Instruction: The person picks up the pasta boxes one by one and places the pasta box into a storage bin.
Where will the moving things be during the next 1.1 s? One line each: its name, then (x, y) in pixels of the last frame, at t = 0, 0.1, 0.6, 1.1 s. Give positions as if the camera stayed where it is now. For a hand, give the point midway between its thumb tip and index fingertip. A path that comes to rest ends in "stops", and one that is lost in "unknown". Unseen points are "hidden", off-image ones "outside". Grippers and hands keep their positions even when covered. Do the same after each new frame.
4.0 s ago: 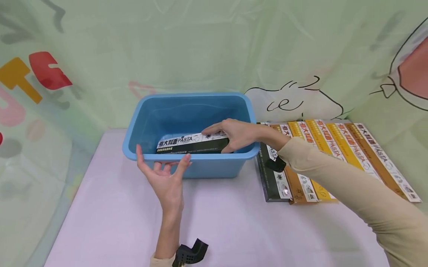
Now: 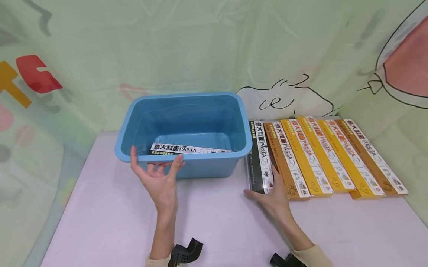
black pasta box: (259, 156) (259, 157) (261, 156) (272, 157)
right hand: (270, 177) (270, 177) (275, 175) (292, 179)

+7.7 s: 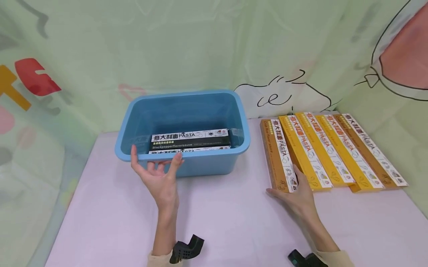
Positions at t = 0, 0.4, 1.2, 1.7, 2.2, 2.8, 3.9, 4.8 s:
brown pasta box: (278, 155) (278, 152) (238, 113) (188, 112) (187, 129) (186, 140) (189, 146) (189, 146)
right hand: (293, 176) (294, 173) (276, 143) (231, 120) (222, 129) (215, 135) (214, 131) (315, 156)

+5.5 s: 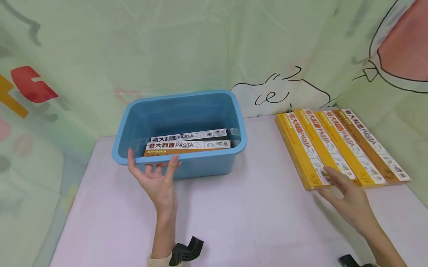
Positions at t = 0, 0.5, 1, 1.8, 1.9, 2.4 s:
yellow pasta box: (303, 149) (297, 149) (296, 149) (291, 146) (291, 145) (274, 119)
right hand: (330, 178) (325, 172) (313, 171) (313, 164) (312, 163) (305, 146)

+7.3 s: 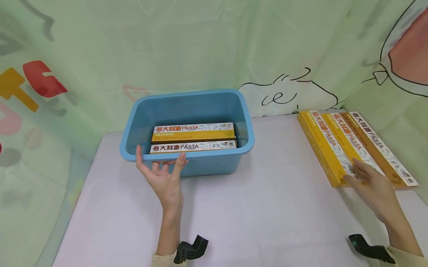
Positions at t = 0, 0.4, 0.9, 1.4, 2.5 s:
yellow pasta box: (327, 148) (325, 148) (325, 148) (324, 145) (260, 114)
right hand: (358, 165) (358, 167) (349, 171) (343, 165) (302, 138)

